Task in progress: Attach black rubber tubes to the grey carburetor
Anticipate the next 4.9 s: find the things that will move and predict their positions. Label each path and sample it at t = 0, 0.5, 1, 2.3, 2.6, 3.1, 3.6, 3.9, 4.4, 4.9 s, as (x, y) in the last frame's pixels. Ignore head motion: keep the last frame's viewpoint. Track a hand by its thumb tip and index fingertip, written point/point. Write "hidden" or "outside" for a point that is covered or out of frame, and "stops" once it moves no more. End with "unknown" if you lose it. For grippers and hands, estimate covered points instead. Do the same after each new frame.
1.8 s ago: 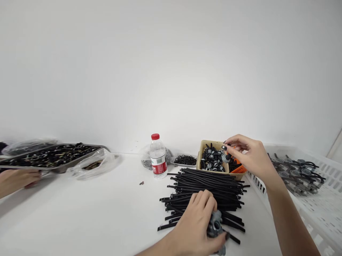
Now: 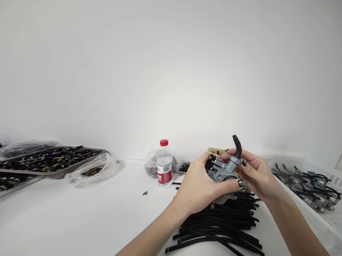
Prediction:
grey carburetor: (223, 179) (225, 180) (227, 184) (227, 187) (228, 186) (227, 185) (228, 188) (227, 185) stops
left hand: (244, 183)/(229, 162) (245, 185)/(227, 164) (247, 186)/(231, 168) (246, 188)/(233, 173) (247, 190)/(234, 175) (247, 186)/(229, 171) (249, 187)/(234, 173) (248, 190)/(229, 174) (247, 185)/(230, 173) (247, 186)/(228, 172)
right hand: (240, 158)/(229, 152) (240, 157)/(231, 156) (240, 159)/(233, 158) (242, 161)/(235, 159) (241, 160)/(233, 160) (237, 161)/(229, 154) (242, 162)/(231, 159) (239, 163)/(232, 159) (238, 162)/(229, 159) (236, 163)/(228, 157)

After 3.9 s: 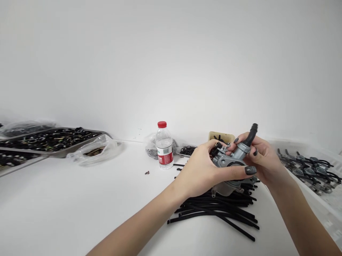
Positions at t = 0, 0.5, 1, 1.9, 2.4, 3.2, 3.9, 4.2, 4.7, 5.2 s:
metal cap with curved black rubber boot: (250, 139) (248, 140) (248, 139) (252, 138) (246, 137) (250, 138) (248, 137) (250, 139) (247, 140) (243, 135)
left hand: (256, 177)/(233, 158) (255, 171)/(234, 158) (255, 172)/(232, 157) (253, 172)/(234, 155) (252, 169)/(235, 152) (247, 163)/(236, 151) (245, 162)/(235, 150) (246, 163)/(234, 149) (249, 164)/(236, 149) (249, 159)/(235, 152)
right hand: (248, 146)/(239, 142) (247, 146)/(236, 142) (245, 147)/(234, 140) (251, 142)/(236, 144) (245, 144)/(232, 141) (250, 143)/(236, 143) (248, 145)/(235, 141) (245, 146)/(232, 142) (241, 147)/(231, 142) (242, 146)/(230, 134)

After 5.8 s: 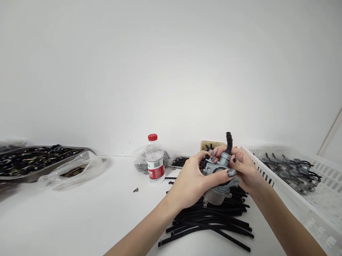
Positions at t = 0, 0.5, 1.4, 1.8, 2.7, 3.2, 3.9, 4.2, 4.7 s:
grey carburetor: (218, 181) (217, 177) (218, 181) (219, 180) (225, 177) (203, 155) (152, 137) (154, 138) (161, 140)
metal cap with curved black rubber boot: (229, 146) (230, 148) (234, 152) (234, 152) (235, 147) (204, 123) (124, 113) (128, 112) (139, 115)
long black rubber tube: hidden hidden hidden hidden hidden hidden hidden (203, 195) (250, 141)
left hand: (233, 172)/(225, 159) (234, 174)/(221, 159) (235, 177)/(227, 166) (234, 180)/(224, 167) (229, 171)/(225, 157) (199, 136)/(211, 144) (127, 121)/(153, 121) (132, 122)/(157, 123) (144, 124)/(162, 126)
right hand: (230, 154)/(219, 156) (233, 146)/(226, 146) (235, 154)/(226, 155) (232, 154)/(228, 156) (231, 156)/(226, 151) (226, 143)/(221, 141) (200, 204)/(196, 204) (202, 195)/(195, 198) (234, 139)/(237, 129)

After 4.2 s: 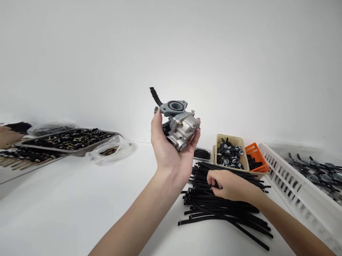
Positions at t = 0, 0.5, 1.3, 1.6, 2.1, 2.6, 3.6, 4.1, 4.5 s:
grey carburetor: (179, 126) (185, 129) (208, 140) (214, 143) (215, 142) (214, 143) (210, 145) stops
metal cap with curved black rubber boot: (157, 98) (166, 101) (199, 113) (207, 115) (208, 111) (209, 110) (202, 110) (202, 109) (206, 109)
long black rubber tube: (219, 187) (279, 137) (275, 144) (277, 155) (278, 151) (279, 154) (290, 182) (283, 176) (266, 162)
left hand: (160, 108)/(181, 111) (171, 110)/(186, 114) (203, 121)/(210, 128) (211, 124)/(219, 134) (214, 127)/(218, 134) (214, 126)/(214, 130) (204, 132)/(201, 130) stops
right hand: (217, 187)/(211, 188) (259, 134)/(263, 124) (248, 143)/(243, 144) (239, 152)/(235, 152) (242, 144)/(243, 157) (239, 147)/(242, 159) (234, 156)/(242, 165) (235, 159)/(241, 167) (231, 155)/(241, 168)

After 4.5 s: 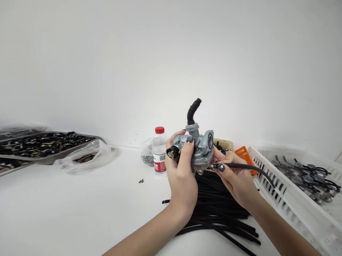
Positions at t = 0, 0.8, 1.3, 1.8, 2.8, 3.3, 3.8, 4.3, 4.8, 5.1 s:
grey carburetor: (196, 151) (199, 148) (213, 158) (206, 152) (199, 150) (199, 150) (202, 151) (200, 153) (202, 152) (206, 155)
metal cap with curved black rubber boot: (192, 113) (197, 111) (217, 121) (208, 115) (200, 114) (206, 114) (202, 114) (205, 117) (204, 113) (208, 116)
long black rubber tube: (251, 168) (275, 163) (228, 144) (241, 143) (241, 157) (236, 152) (236, 156) (231, 158) (239, 158) (250, 149)
left hand: (188, 139)/(187, 137) (196, 131)/(198, 136) (212, 140)/(210, 141) (201, 135)/(204, 136) (194, 135)/(193, 133) (195, 140)/(191, 134) (190, 136)/(193, 136) (183, 136)/(191, 135) (183, 132)/(196, 132) (193, 131)/(201, 135)
right hand: (216, 161)/(227, 174) (236, 154)/(230, 157) (231, 153)/(224, 139) (229, 154)/(233, 150) (216, 166)/(222, 172) (214, 166)/(224, 173) (217, 168)/(228, 173) (213, 169)/(223, 175) (225, 173)/(229, 170) (238, 158)/(240, 155)

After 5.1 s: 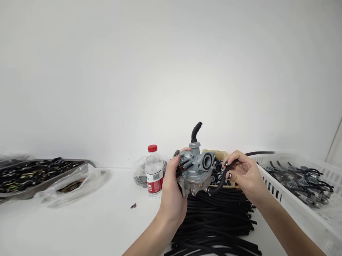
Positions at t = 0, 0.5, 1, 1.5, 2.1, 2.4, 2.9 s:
grey carburetor: (196, 171) (206, 179) hidden hidden (195, 163) (197, 167) (195, 165)
metal cap with curved black rubber boot: (195, 133) (208, 140) hidden hidden (199, 135) (202, 139) (198, 136)
long black rubber tube: (235, 161) (219, 163) (206, 150) (200, 163) (197, 162) (199, 168) (199, 164)
left hand: (182, 149)/(190, 151) (195, 153)/(202, 155) unknown
right hand: (224, 171)/(228, 167) (216, 171)/(223, 149) (226, 180)/(222, 144) (226, 174)/(221, 145) (213, 183)/(208, 189) (214, 188)/(212, 199) (221, 174)/(216, 182)

